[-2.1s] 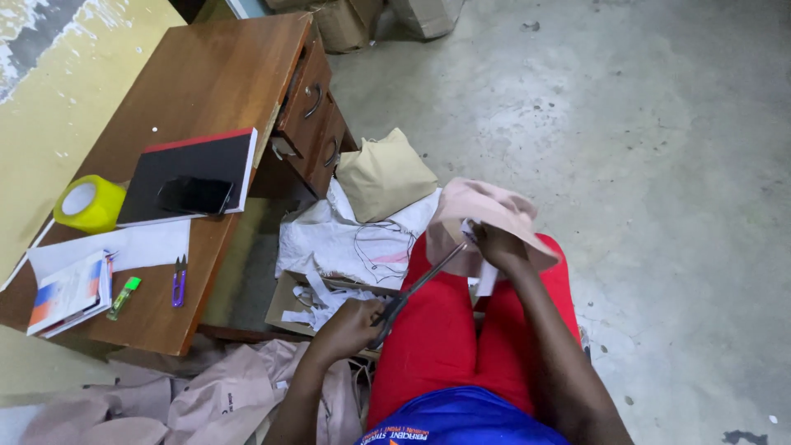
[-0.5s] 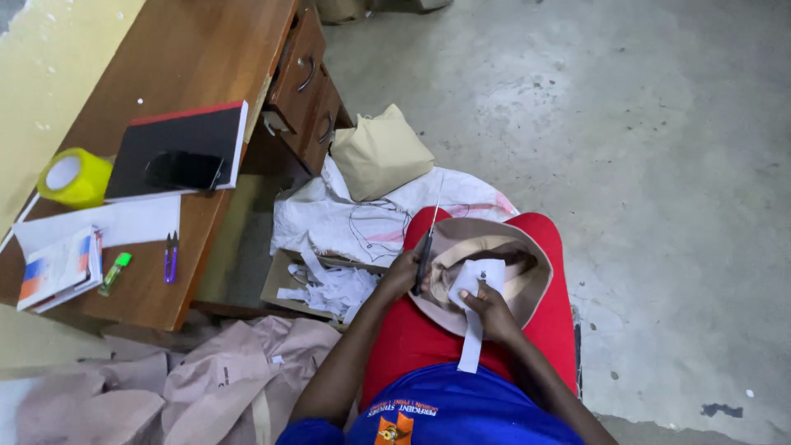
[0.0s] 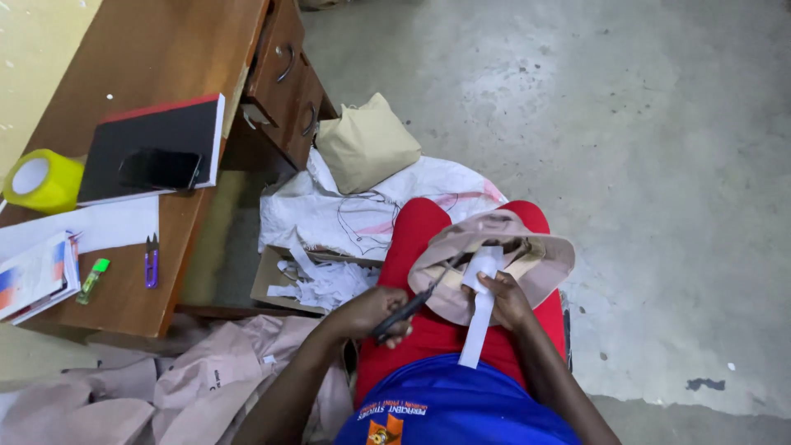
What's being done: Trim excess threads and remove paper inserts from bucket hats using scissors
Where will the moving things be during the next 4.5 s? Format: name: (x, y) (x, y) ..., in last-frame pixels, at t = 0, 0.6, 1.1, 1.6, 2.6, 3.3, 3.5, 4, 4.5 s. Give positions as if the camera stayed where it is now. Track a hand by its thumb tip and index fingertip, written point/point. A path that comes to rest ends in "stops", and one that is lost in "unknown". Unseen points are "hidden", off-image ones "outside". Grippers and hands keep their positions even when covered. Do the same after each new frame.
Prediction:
large black-handled scissors: (424, 297) (416, 322) (427, 316) (424, 301) (427, 292) (448, 286) (452, 287) (424, 296) (420, 301)
white paper strip: (482, 297) (478, 296) (478, 302) (479, 312) (473, 313) (474, 316) (473, 315) (495, 316) (493, 293)
left hand: (413, 331)/(405, 322) (400, 355)/(395, 361) (420, 346)/(411, 352) (402, 329)/(395, 320) (403, 309)/(391, 310) (439, 302)/(435, 288) (434, 310)/(420, 306) (398, 311)/(389, 313) (402, 330)/(387, 327)
right hand: (477, 274)/(472, 278) (475, 283)/(473, 284) (468, 291)/(472, 291) (485, 269)/(477, 270) (468, 278)/(484, 293) (465, 279)/(474, 296) (466, 284)/(476, 298) (515, 283)/(512, 280) (503, 275)/(508, 266)

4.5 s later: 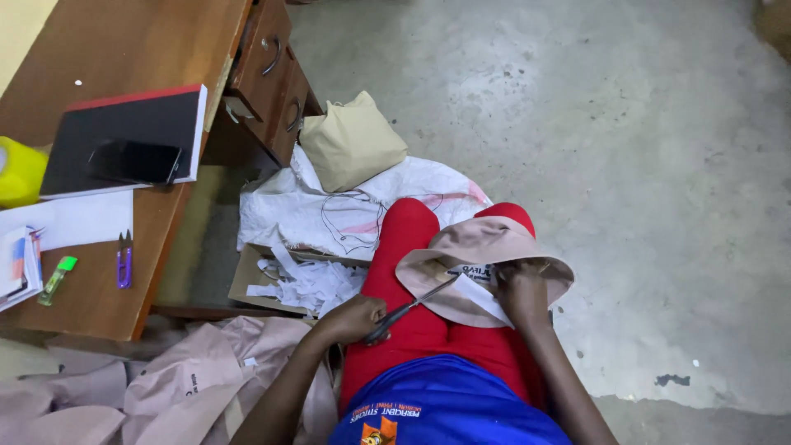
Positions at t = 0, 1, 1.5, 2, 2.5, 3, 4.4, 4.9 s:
large black-handled scissors: (412, 304) (410, 240) (409, 231) (441, 291) (417, 311) (431, 302) (448, 281) (406, 246)
pinkish-beige bucket hat: (484, 268) (482, 254) (474, 265) (451, 259) (452, 262) (454, 255) (446, 245) (448, 255)
white paper strip: (482, 297) (445, 282) (451, 299) (444, 251) (436, 265) (438, 258) (461, 252) (453, 266)
left hand: (393, 334)/(378, 331) (422, 269)/(410, 258) (405, 257)/(393, 245) (448, 332)/(440, 315) (417, 346)/(410, 358) (437, 333)/(431, 342) (436, 318)/(430, 310) (394, 262)/(383, 256)
right hand: (492, 279)/(497, 270) (448, 280)/(462, 257) (460, 268)/(463, 270) (458, 240)/(462, 257) (458, 241)/(465, 258) (461, 231)/(462, 244) (454, 249)/(455, 254) (452, 253)/(451, 248)

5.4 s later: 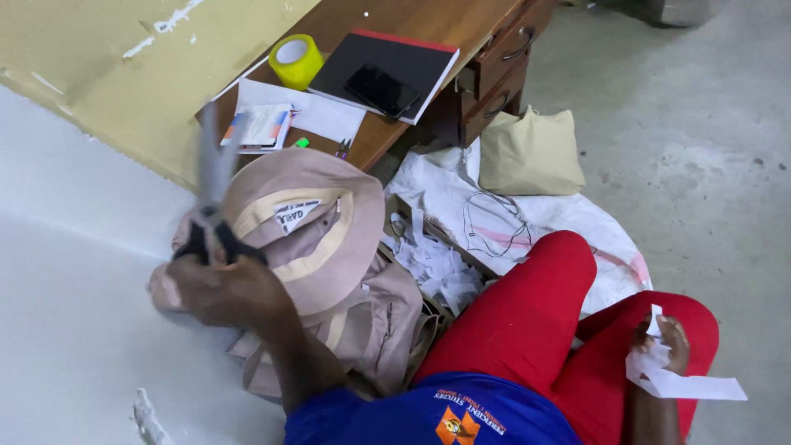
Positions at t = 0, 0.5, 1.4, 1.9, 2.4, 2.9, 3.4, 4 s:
large black-handled scissors: (210, 213) (103, 220) (290, 158) (306, 143) (316, 146) stops
pinkish-beige bucket hat: (297, 232) (212, 236) (257, 275) (257, 275) (257, 275) (257, 275) (257, 275) hidden
white paper strip: (667, 378) (654, 374) (646, 365) (644, 365) (594, 328) (559, 256) hidden hidden
left hand: (196, 252)/(195, 254) (100, 228)/(98, 257) (302, 183)/(264, 179) (305, 167)/(290, 162) (559, 293)/(557, 243) (554, 266)/(559, 241) (439, 246)/(433, 238) (489, 233)/(484, 238)
right hand: (661, 338)/(660, 341) (657, 324)/(652, 320) (625, 313)/(631, 319) (621, 316)/(626, 317) (597, 280)/(596, 285) (530, 266)/(538, 244) (522, 263)/(529, 248) (540, 261)/(545, 252)

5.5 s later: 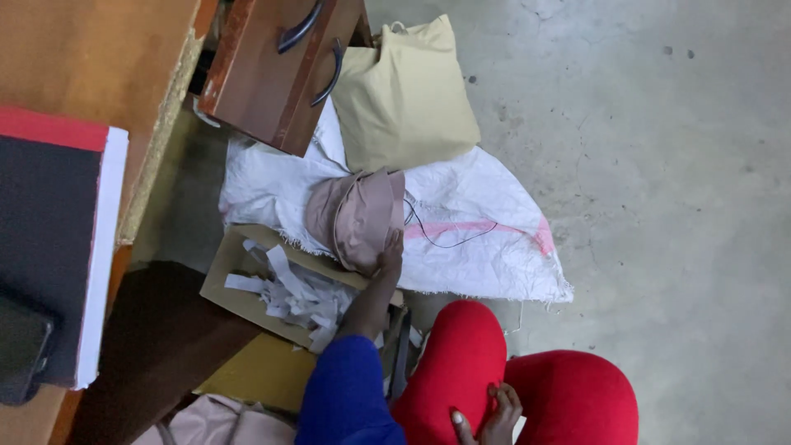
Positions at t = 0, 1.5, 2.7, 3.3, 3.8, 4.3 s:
pinkish-beige bucket hat: (377, 220) outside outside outside outside outside
stack of pinkish-beige bucket hats: (342, 219) outside outside outside outside outside
left hand: (380, 255)/(406, 222) outside outside outside outside outside
right hand: (453, 414)/(496, 387) outside outside outside outside outside

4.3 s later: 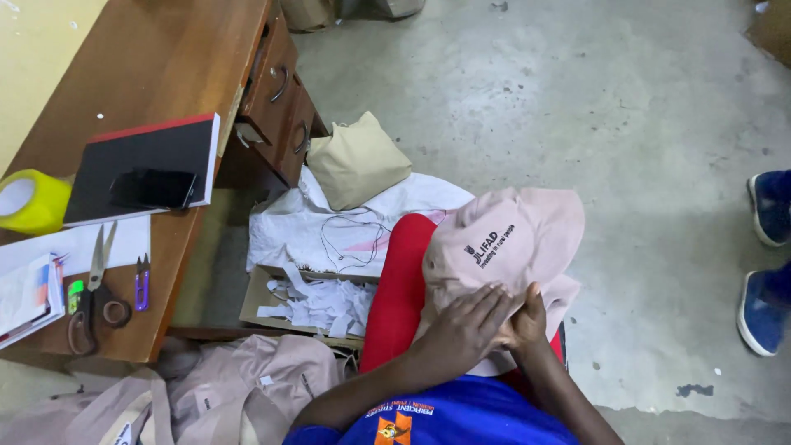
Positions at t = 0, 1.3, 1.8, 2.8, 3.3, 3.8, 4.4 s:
purple thread snips: (141, 283) (141, 283) (141, 283) (141, 283) (141, 283) (142, 275) (349, 284)
pinkish-beige bucket hat: (504, 250) (497, 266) (452, 268) (460, 250) (493, 250) (493, 274) (493, 302)
left hand: (500, 335)/(511, 300) (386, 314)/(394, 325) (455, 323)/(458, 302) (436, 325)/(438, 308) (340, 311)/(351, 300) (146, 286)/(134, 278) (340, 291)/(352, 271)
right hand: (534, 289)/(495, 275) (491, 313)/(497, 291) (470, 307)/(453, 285) (470, 305)/(464, 289) (531, 320)/(520, 271) unknown

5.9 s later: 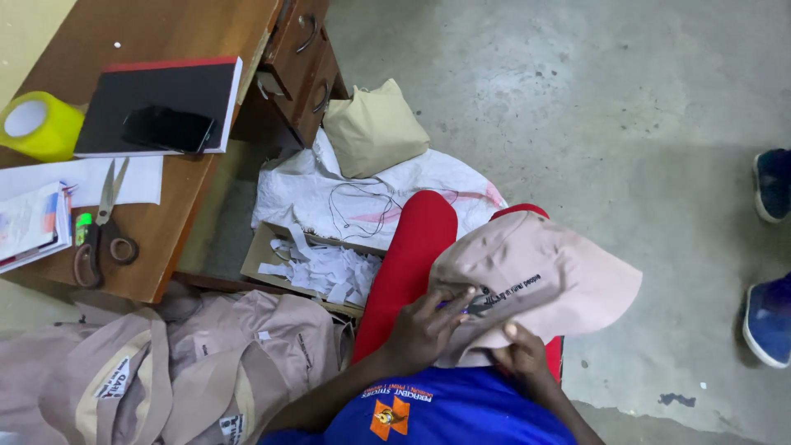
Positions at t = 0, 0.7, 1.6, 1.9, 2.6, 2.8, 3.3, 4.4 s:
purple thread snips: (462, 307) (459, 304) (457, 293) (457, 292) (457, 298) (458, 299) (463, 296) (453, 290)
pinkish-beige bucket hat: (529, 287) (519, 286) (518, 287) (520, 288) (516, 285) (515, 286) stops
left hand: (459, 315)/(468, 289) (459, 312)/(462, 285) (453, 298)/(456, 277) (450, 298)/(457, 277) (455, 307)/(460, 282) (456, 308)/(461, 281) (448, 299)/(468, 287) (446, 298)/(463, 278)
right hand: (510, 327)/(502, 342) (514, 324)/(502, 334) (520, 324)/(493, 298) (518, 325)/(492, 310) (510, 328)/(513, 353) (509, 330)/(508, 350) (501, 339)/(512, 361) (508, 340)/(512, 370)

